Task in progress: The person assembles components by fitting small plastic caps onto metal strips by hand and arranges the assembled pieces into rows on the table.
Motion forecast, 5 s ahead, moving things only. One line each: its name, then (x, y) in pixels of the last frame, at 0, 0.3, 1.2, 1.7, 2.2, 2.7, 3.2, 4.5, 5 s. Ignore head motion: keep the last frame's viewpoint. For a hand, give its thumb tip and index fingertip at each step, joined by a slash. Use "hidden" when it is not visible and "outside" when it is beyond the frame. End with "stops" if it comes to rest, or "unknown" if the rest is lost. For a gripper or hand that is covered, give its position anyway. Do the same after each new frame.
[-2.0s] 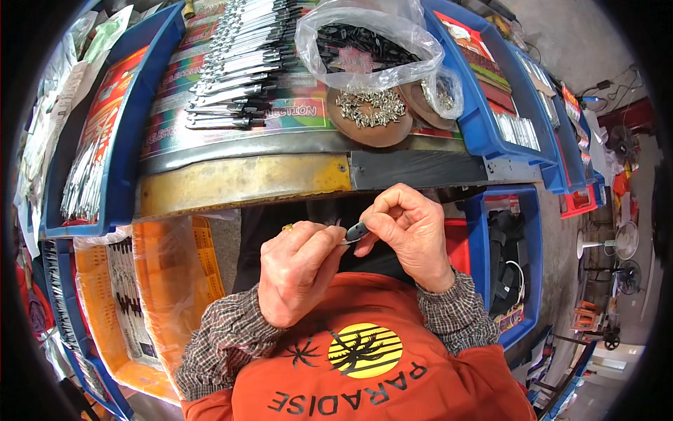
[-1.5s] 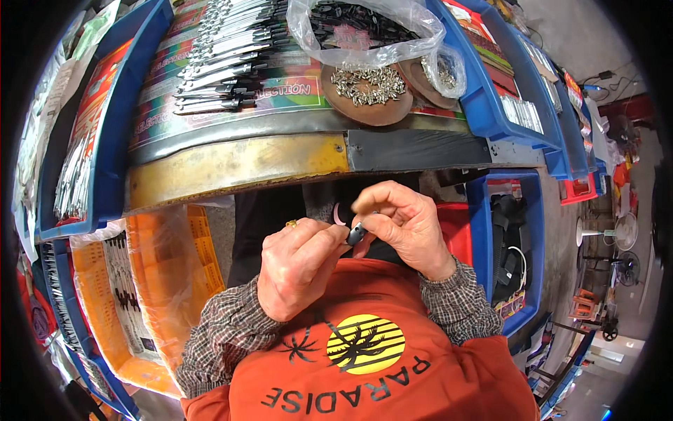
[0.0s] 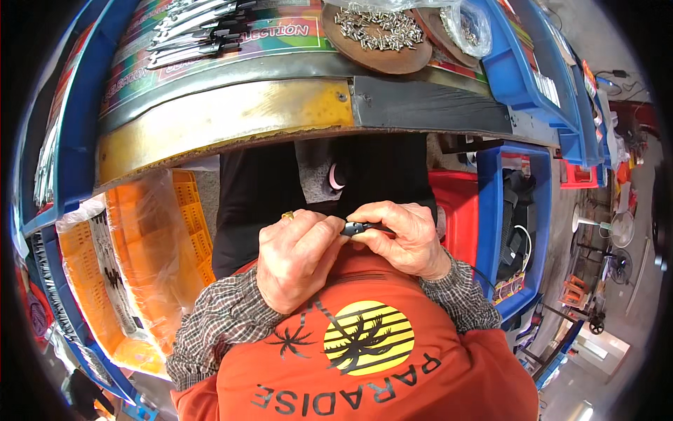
metal strip assembly with black plastic cap: (351, 228) (351, 229) (351, 223) (352, 217) (356, 185) (316, 159) (318, 162) (337, 188) (336, 192)
right hand: (354, 235)/(354, 218) (352, 236)/(351, 219) (354, 229)/(354, 212) (354, 224)/(353, 207) (371, 186)/(376, 159) (392, 87)/(408, 51) (389, 90)/(401, 53) (350, 184)/(355, 173) (355, 201)/(350, 180)

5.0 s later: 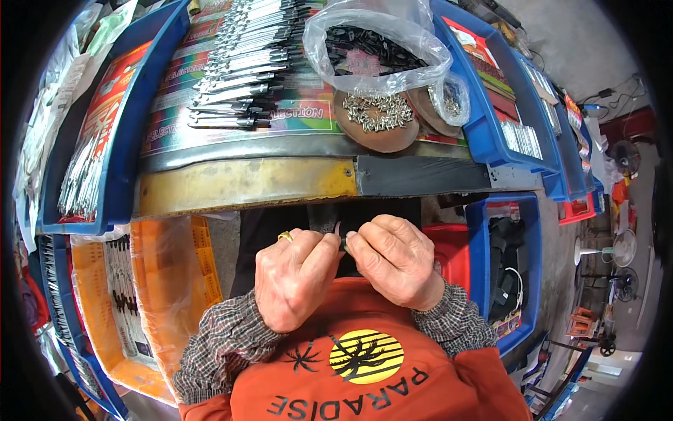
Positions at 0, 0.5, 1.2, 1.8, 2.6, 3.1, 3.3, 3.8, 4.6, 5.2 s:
metal strip assembly with black plastic cap: (343, 243) (348, 241) (349, 244) (348, 241) (350, 235) (332, 221) (329, 220) (333, 223) (342, 238) (345, 239)
small silver rivet: hidden hidden hidden hidden hidden hidden hidden (377, 152) (350, 235) (351, 237)
left hand: (328, 255)/(334, 240) (330, 253)/(338, 236) (332, 255)/(340, 238) (329, 253)/(337, 238) (332, 248)/(339, 233) (319, 231)/(322, 217) (315, 231)/(318, 218) (318, 236)/(320, 221) (328, 253)/(328, 238) (332, 251)/(333, 236)
right hand: (357, 251)/(354, 234) (358, 244)/(359, 235) (350, 244)/(349, 237) (346, 244)/(343, 235) (349, 235)/(348, 228) (379, 154)/(385, 129) (374, 157)/(382, 126) (384, 156)/(385, 143) (357, 238)/(361, 227) (356, 249)/(361, 237)

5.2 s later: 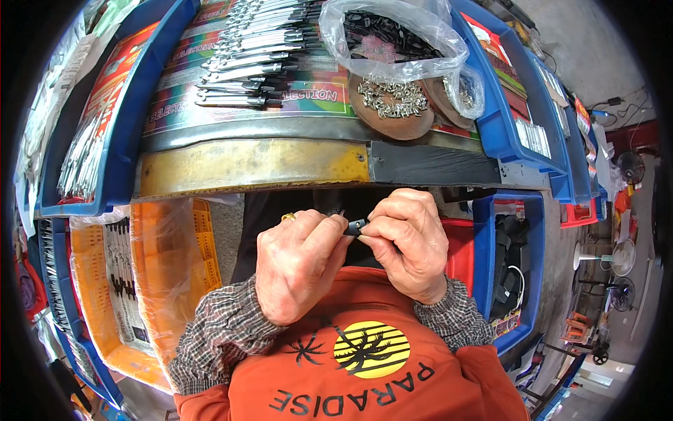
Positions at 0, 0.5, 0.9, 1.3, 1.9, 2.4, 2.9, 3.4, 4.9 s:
right hand: (364, 239)/(371, 226) (359, 233)/(366, 222) (360, 229)/(368, 222) (356, 225)/(366, 211) (357, 224)/(351, 207) (350, 219)/(349, 215) (355, 217)/(347, 214) (347, 220)/(347, 217) (357, 216)/(345, 207)

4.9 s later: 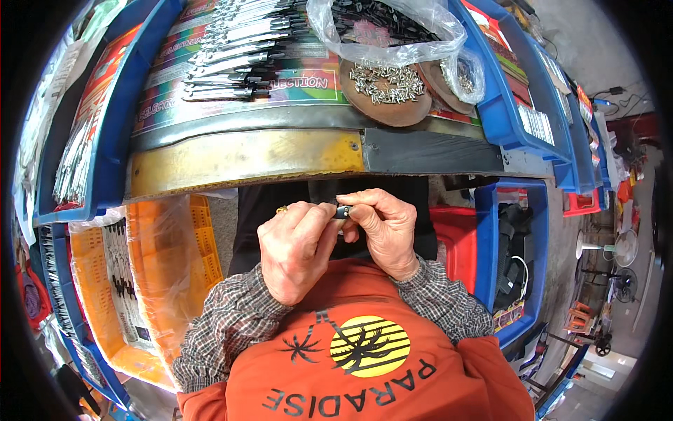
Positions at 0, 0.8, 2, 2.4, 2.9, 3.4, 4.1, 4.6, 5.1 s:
metal strip assembly with black plastic cap: (342, 212) (340, 214) (338, 212) (339, 212) (336, 190) (229, 64) (263, 54) hidden hidden
left hand: (331, 221)/(332, 211) (322, 226)/(327, 212) (322, 224)/(327, 212) (325, 224)/(330, 211) (319, 201)/(320, 187) (218, 74)/(221, 62) (250, 60)/(262, 45) (218, 81)/(224, 67) (90, 117)/(92, 112)
right hand: (353, 207)/(340, 198) (338, 211)/(333, 205) (341, 207)/(328, 202) (340, 209)/(331, 203) (355, 200)/(346, 183) (356, 197)/(349, 190) (357, 200)/(348, 195) (358, 202)/(351, 200) (353, 201)/(347, 199)

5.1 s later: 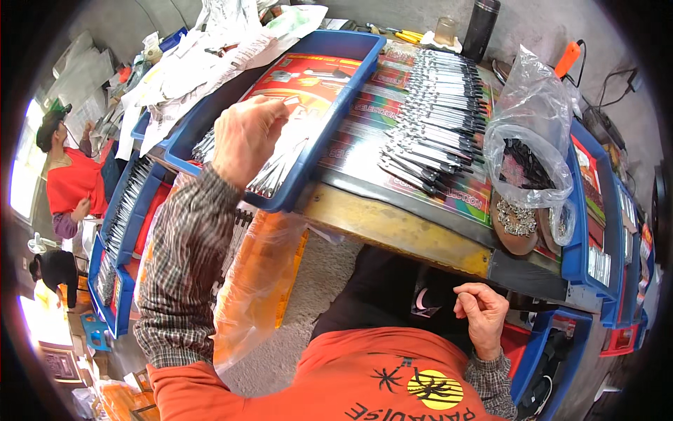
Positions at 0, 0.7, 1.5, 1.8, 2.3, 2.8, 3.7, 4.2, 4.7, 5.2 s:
left hand: (278, 118)/(281, 115) (387, 147)/(391, 141) (419, 180)/(437, 152) (417, 183)/(434, 155) (411, 182)/(428, 153) (389, 194)/(408, 168) (402, 187)/(412, 173) (413, 184)/(426, 159) (392, 199)/(411, 179) (253, 122)/(253, 122)
right hand: (460, 293)/(455, 290) (445, 298)/(440, 293) (466, 175)/(473, 172) (462, 170)/(467, 172) (468, 165)/(469, 165) (454, 194)/(453, 192) (447, 214)/(456, 217) (446, 224)/(454, 224) (458, 245)/(464, 244) (465, 265)/(471, 264)

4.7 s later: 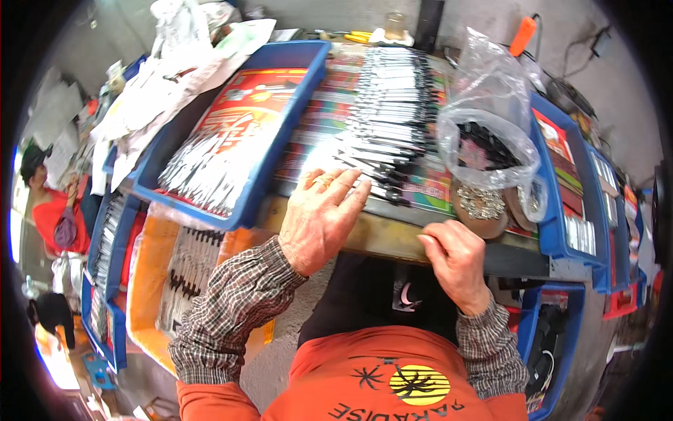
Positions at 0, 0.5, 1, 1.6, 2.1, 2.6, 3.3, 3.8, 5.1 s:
thin silver metal strip: hidden hidden hidden (208, 126) (210, 108) (315, 158) (353, 196) (428, 264) (449, 285)
flat silver metal channel strip: hidden hidden hidden hidden hidden (579, 223) (580, 223) (561, 265) (453, 287)
left hand: (349, 202)/(364, 180) (214, 145)/(214, 145) (222, 141)/(220, 139) (201, 130)/(200, 125) (202, 118)/(203, 109) (300, 167)/(307, 157) (345, 216)/(349, 209) (424, 269)/(430, 261) (447, 293)/(452, 287)
right hand: (423, 238)/(429, 236) (434, 257)/(440, 255) (434, 268)/(440, 265) (510, 258)/(518, 257) (587, 222)/(586, 220) (581, 228)/(579, 216) (581, 228)/(586, 225) (566, 255)/(570, 254) (437, 304)/(449, 268)

